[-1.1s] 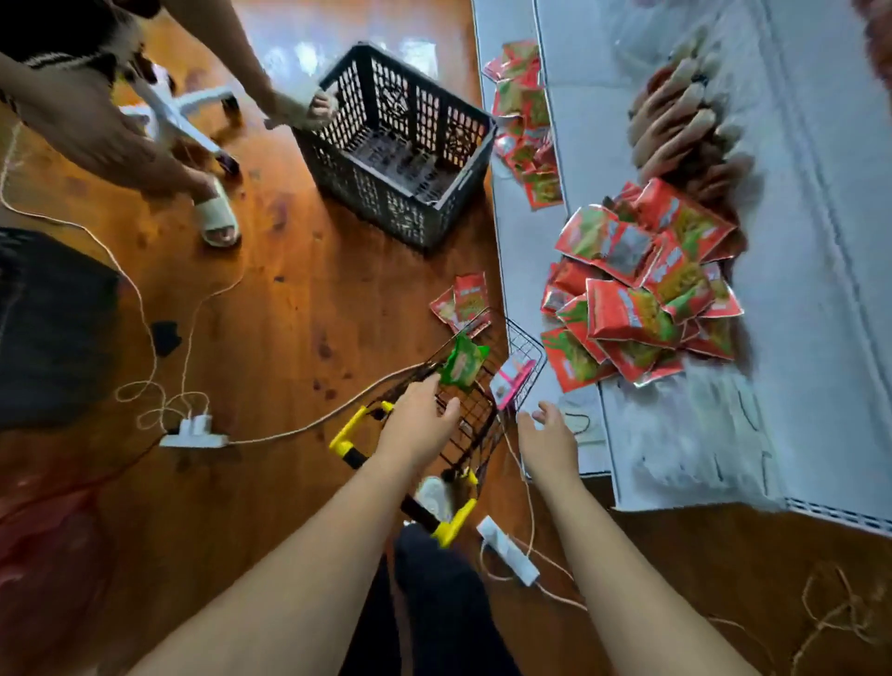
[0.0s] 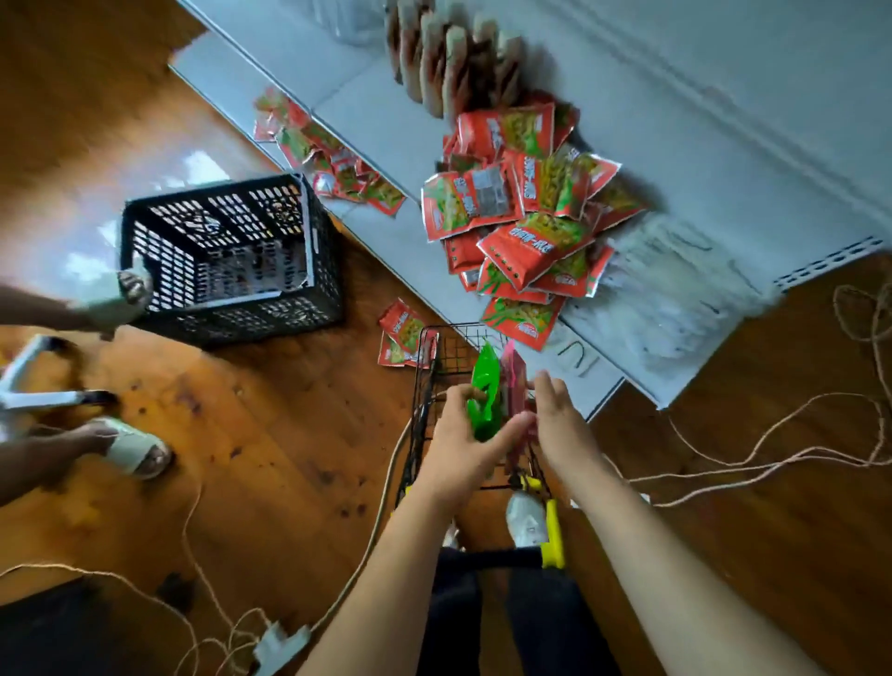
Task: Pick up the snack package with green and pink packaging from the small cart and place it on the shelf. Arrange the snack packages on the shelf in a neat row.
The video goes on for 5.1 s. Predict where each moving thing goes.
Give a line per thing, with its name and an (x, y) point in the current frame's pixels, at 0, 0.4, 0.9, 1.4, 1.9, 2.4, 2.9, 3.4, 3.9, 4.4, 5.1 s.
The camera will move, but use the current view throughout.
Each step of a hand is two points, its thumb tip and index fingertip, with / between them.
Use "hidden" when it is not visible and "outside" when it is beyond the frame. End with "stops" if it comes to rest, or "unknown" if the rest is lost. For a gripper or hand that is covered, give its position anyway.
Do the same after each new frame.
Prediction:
pink Lay's chip bag: (513, 390) outside hidden hidden hidden outside outside outside stops
green chip bag: (485, 390) outside hidden hidden hidden outside outside outside stops
left hand: (529, 414)/(491, 399) outside unknown
right hand: (533, 367)/(523, 385) outside unknown

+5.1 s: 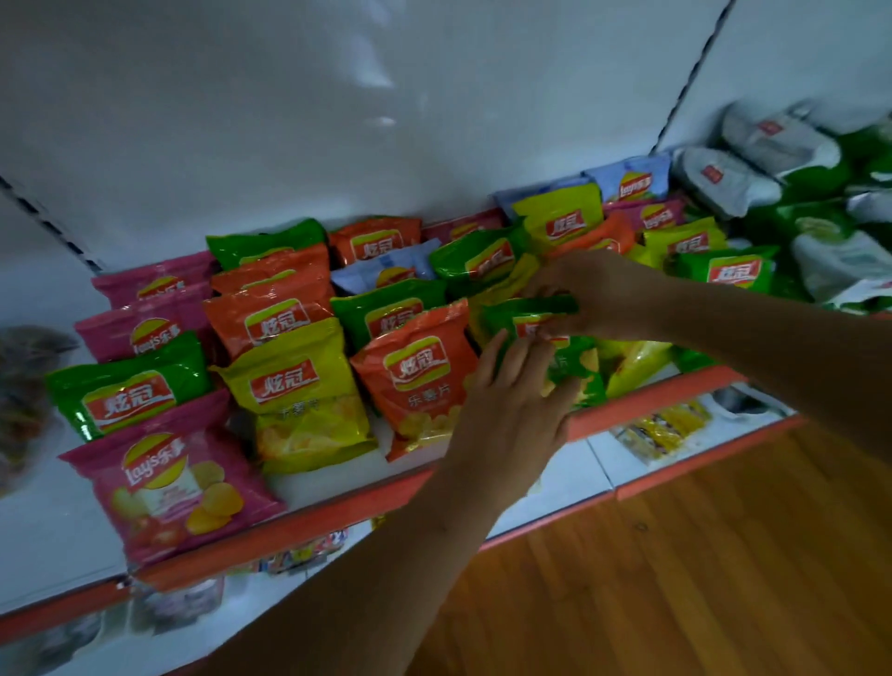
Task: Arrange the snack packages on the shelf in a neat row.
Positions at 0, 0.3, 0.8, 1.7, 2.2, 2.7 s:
green chip bag: (551, 348) (534, 343) (530, 334) (530, 331) (534, 333) (518, 304)
yellow chip bag: (502, 289) (490, 287) (485, 258) stops
green chip bag: (481, 258) (481, 258) (466, 242) (481, 226) stops
pink Lay's chip bag: (463, 227) (463, 227) (463, 227) (452, 241) (448, 239) (457, 201)
left hand: (560, 420)/(562, 379) (537, 401)/(551, 365) (541, 391)/(546, 356) (548, 385)/(552, 354) (540, 395)/(552, 361) (523, 360)/(533, 324)
right hand: (538, 332)/(526, 297) (498, 256)/(486, 257) (477, 233)/(477, 211) (464, 244)/(477, 222) (453, 250)/(461, 218) (458, 191)/(463, 170)

